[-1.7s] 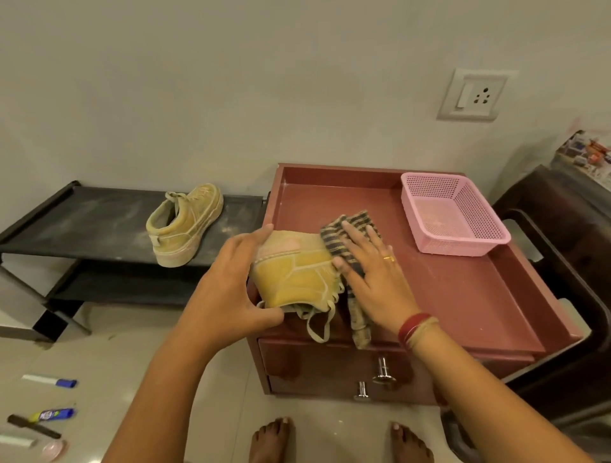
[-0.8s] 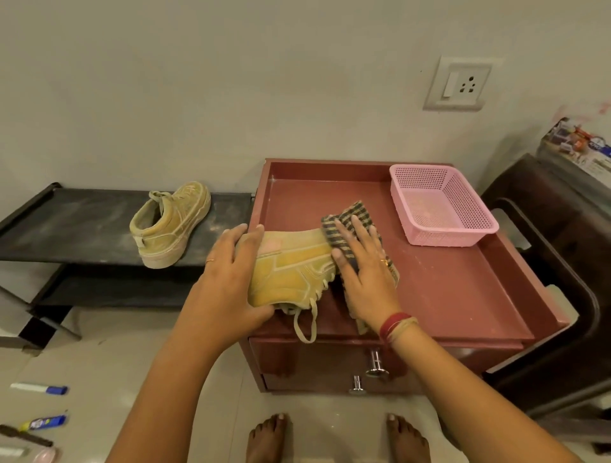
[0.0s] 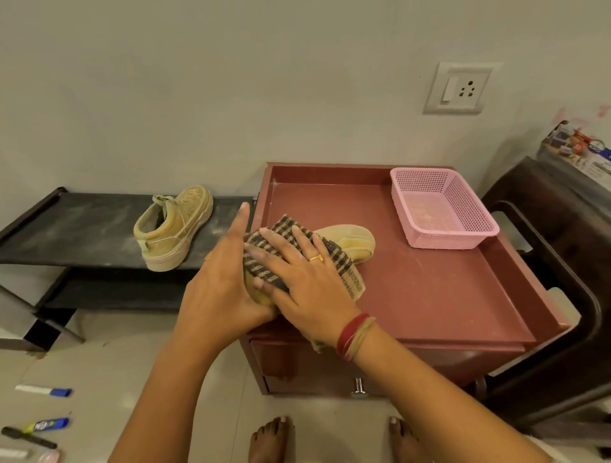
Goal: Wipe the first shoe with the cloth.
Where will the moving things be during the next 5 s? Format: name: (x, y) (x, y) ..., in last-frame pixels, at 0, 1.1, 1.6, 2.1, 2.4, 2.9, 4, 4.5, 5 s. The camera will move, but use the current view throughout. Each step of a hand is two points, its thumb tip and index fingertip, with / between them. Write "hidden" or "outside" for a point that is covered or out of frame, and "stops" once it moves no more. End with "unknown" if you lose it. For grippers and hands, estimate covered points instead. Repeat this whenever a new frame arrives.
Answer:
yellow sneaker: (339, 241) (300, 259) (292, 260) (324, 239) (367, 235) (373, 231) (298, 262) (283, 249) (279, 251)
striped checked cloth: (298, 256) (369, 273) (356, 268) (387, 300) (481, 220) (442, 263) (365, 290) (344, 278) (348, 271)
left hand: (285, 300)/(247, 202) (279, 301)/(241, 214) (264, 284)/(233, 216) (305, 213)/(276, 204) (384, 274)/(360, 189) (399, 273)/(364, 179) (296, 290)/(272, 219) (304, 279)/(273, 203) (292, 283)/(268, 212)
right hand: (256, 276)/(246, 239) (371, 236)/(374, 227) (339, 261)/(338, 235) (386, 264)/(375, 246) (494, 185)/(476, 174) (436, 224)/(407, 202) (351, 248)/(335, 222) (330, 271)/(316, 233) (311, 281)/(300, 244)

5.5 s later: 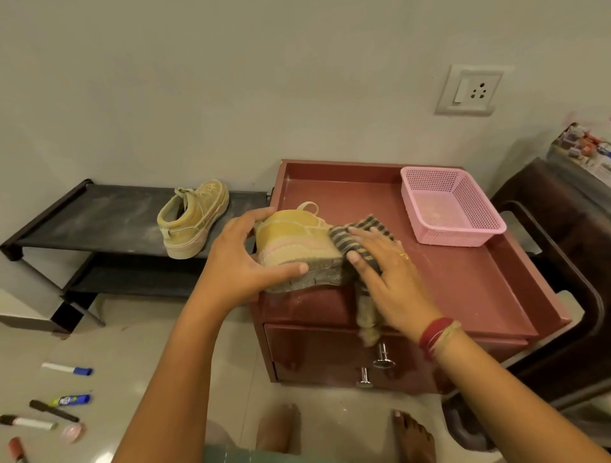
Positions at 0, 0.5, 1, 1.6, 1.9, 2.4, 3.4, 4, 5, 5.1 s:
yellow sneaker: (302, 248) (278, 247) (276, 248) (302, 253) (299, 250) (317, 254) stops
striped checked cloth: (361, 256) (328, 258) (329, 258) (366, 262) (357, 259) (378, 283) (387, 280) (374, 274) (370, 269) (369, 273)
left hand: (307, 270)/(280, 207) (301, 278)/(274, 219) (296, 269)/(270, 219) (312, 276)/(275, 214) (305, 265)/(276, 219) (332, 272)/(295, 219) (317, 275)/(286, 221) (333, 273)/(291, 212) (333, 288)/(293, 218) (335, 288)/(294, 217)
right hand: (352, 249)/(342, 225) (305, 284)/(291, 254) (301, 275)/(287, 250) (348, 245)/(343, 223) (343, 266)/(332, 234) (370, 246)/(365, 227) (396, 235)/(379, 239) (366, 258)/(356, 237) (358, 264)/(348, 239) (367, 258)/(360, 235)

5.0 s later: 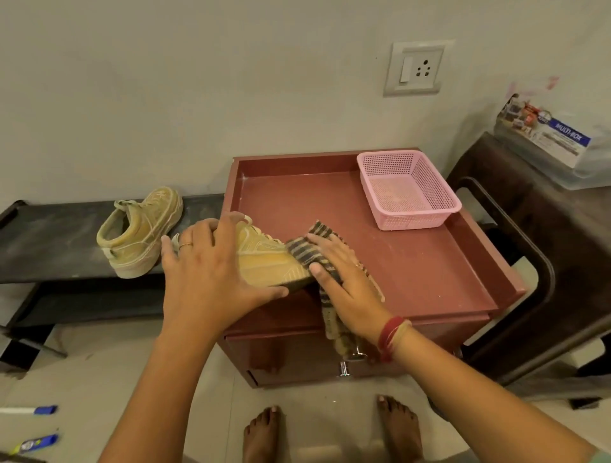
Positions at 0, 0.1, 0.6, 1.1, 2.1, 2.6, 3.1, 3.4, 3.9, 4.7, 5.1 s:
yellow sneaker: (262, 260) (263, 258) (262, 260) (205, 265) (235, 255) (248, 259) (270, 260) (269, 258) (258, 245) (265, 250) (278, 256)
striped checked cloth: (325, 267) (325, 271) (329, 277) (237, 254) (284, 255) (314, 263) (339, 274) (325, 273) (346, 232) (358, 279) (323, 273)
left hand: (288, 293)/(238, 222) (289, 292)/(238, 221) (284, 296)/(240, 221) (225, 312)/(183, 221) (258, 279)/(223, 217) (258, 288)/(229, 218) (270, 298)/(237, 208) (280, 292)/(254, 220) (263, 282)/(224, 199) (265, 285)/(234, 205) (277, 302)/(262, 216)
right hand: (310, 264)/(300, 237) (320, 256)/(313, 232) (324, 249)/(317, 234) (208, 246)/(209, 219) (272, 278)/(259, 244) (294, 270)/(287, 243) (333, 244)/(326, 235) (296, 301)/(288, 264) (323, 259)/(321, 215) (354, 230)/(345, 228) (315, 247)/(314, 226)

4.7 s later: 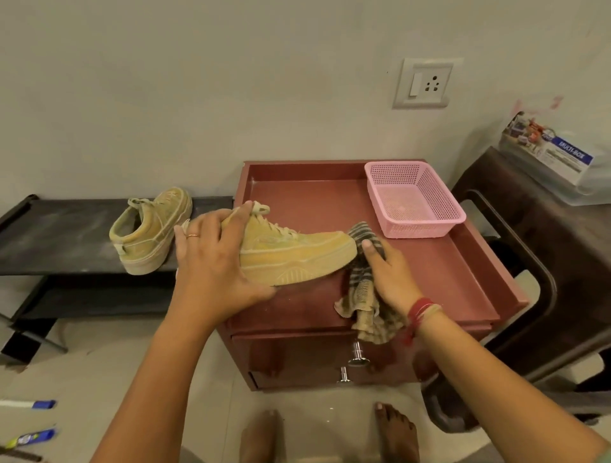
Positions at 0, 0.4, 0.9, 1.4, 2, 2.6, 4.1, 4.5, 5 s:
yellow sneaker: (277, 252) (287, 259) (241, 254) (243, 252) (268, 255) (275, 269) (277, 267) (271, 267) (284, 267)
striped checked cloth: (365, 284) (336, 275) (305, 255) (313, 269) (344, 276) (345, 266) (355, 260) (347, 293) (364, 290)
left hand: (276, 285)/(248, 207) (284, 303)/(273, 219) (228, 299)/(216, 217) (230, 301)/(219, 221) (233, 287)/(231, 215) (254, 253)/(247, 250) (242, 245)/(233, 253) (258, 299)/(215, 227) (236, 304)/(223, 214)
right hand: (362, 236)/(353, 234) (325, 251)/(323, 231) (276, 257)/(275, 219) (304, 304)/(266, 268) (328, 256)/(329, 232) (332, 241)/(335, 229) (329, 276)/(328, 245) (330, 274)/(331, 246) (357, 261)/(364, 234)

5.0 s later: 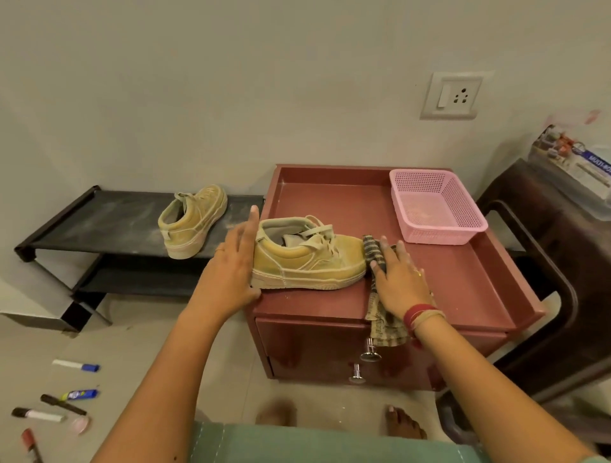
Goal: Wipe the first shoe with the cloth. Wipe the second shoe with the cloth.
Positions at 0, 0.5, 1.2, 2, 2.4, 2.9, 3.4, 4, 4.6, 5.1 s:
yellow sneaker: (305, 258) (284, 235) (233, 205) (238, 215) (232, 219) stops
yellow sneaker: (192, 221) (192, 221) (192, 221) (192, 221) (192, 221) (191, 215) (175, 170) (329, 213) (303, 233) (276, 248)
striped checked cloth: (381, 291) (385, 287) (357, 280) (357, 280) (357, 280) (357, 280) (357, 280) (399, 291) (419, 232) (329, 235)
left hand: (261, 289)/(257, 207) (262, 281)/(241, 216) (244, 235)/(208, 202) (245, 246)/(216, 219) (203, 247)/(184, 229) (187, 259)/(175, 221) (188, 224)/(151, 174) (319, 267)/(304, 211) (309, 273)/(292, 206) (301, 283)/(277, 204)
right hand: (374, 260)/(383, 236) (343, 289)/(351, 257) (309, 279)/(312, 253) (309, 277)/(311, 252) (297, 276)/(298, 255) (292, 274)/(288, 255) (309, 274)/(301, 261) (358, 282)/(354, 276) (422, 208)/(418, 195) (310, 242)/(295, 221)

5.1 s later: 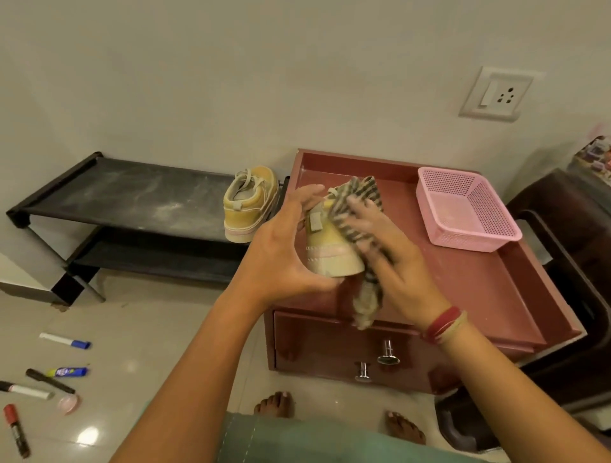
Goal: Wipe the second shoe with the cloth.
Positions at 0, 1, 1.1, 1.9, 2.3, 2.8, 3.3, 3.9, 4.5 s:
yellow sneaker: (331, 241) (326, 250) (332, 242) (318, 228) (324, 233) (328, 236) (320, 235) (324, 239) (325, 241)
striped checked cloth: (361, 229) (359, 231) (366, 230) (353, 238) (369, 254) (395, 245) (361, 238) (366, 245) (359, 232)
left hand: (342, 280)/(324, 191) (346, 285)/(325, 193) (346, 283)/(325, 192) (339, 276)/(313, 199) (332, 277)/(307, 201) (313, 277)/(314, 203) (315, 281)/(302, 207) (305, 288)/(309, 212) (311, 285)/(307, 219)
right hand: (358, 237)/(342, 211) (347, 232)/(330, 210) (353, 224)/(336, 199) (349, 250)/(331, 228) (359, 232)/(348, 207) (402, 203)/(393, 195) (350, 236)/(340, 217) (354, 246)/(338, 224) (332, 229)/(319, 213)

